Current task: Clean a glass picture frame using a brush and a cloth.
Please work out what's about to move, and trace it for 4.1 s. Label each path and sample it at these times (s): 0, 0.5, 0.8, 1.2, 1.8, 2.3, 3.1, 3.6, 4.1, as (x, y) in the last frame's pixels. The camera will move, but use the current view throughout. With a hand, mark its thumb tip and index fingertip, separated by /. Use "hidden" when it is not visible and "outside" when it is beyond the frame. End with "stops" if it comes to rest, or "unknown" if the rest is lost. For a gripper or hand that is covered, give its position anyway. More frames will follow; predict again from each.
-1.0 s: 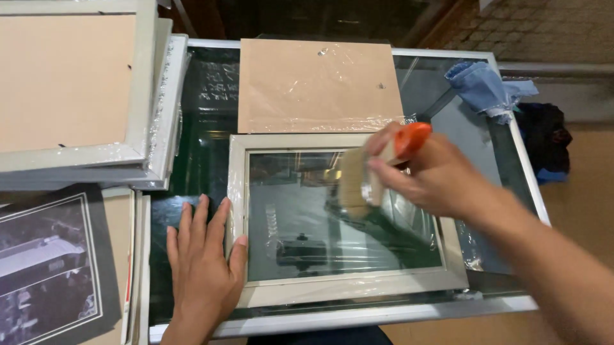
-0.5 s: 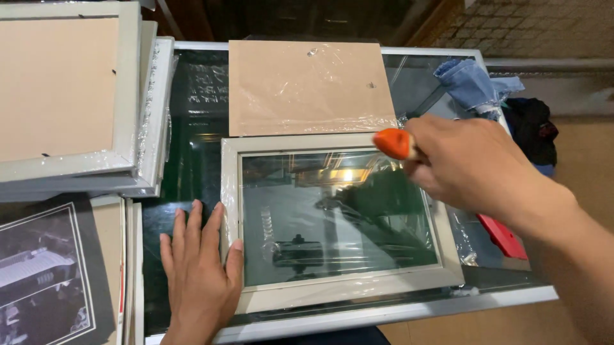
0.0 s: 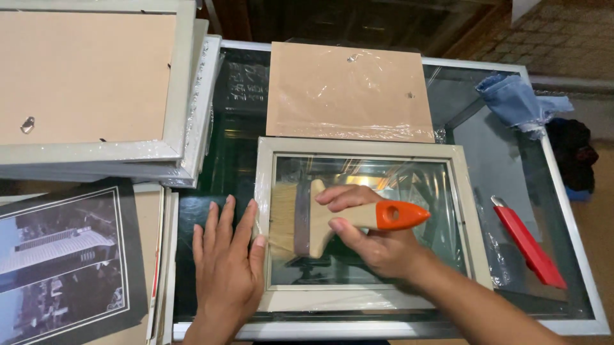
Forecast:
paintbrush with orange-tipped handle: (343, 218) (486, 213) (480, 267) (371, 249) (492, 242) (454, 202) (425, 218) (454, 164) (395, 155)
left hand: (258, 240)/(251, 203) (257, 243)/(265, 207) (259, 239)/(260, 206) (273, 242)/(261, 203) (469, 277)/(480, 201) (469, 221)/(458, 196) (440, 236)/(431, 215) (461, 188)/(452, 169) (407, 174)/(400, 156)
right hand: (341, 221)/(336, 209) (474, 215)/(472, 210) (437, 263)/(435, 242) (368, 254)/(362, 241) (496, 265)/(498, 228) (453, 317)/(441, 298) (434, 333)/(407, 301) (428, 331)/(411, 309) (403, 330)/(395, 306)

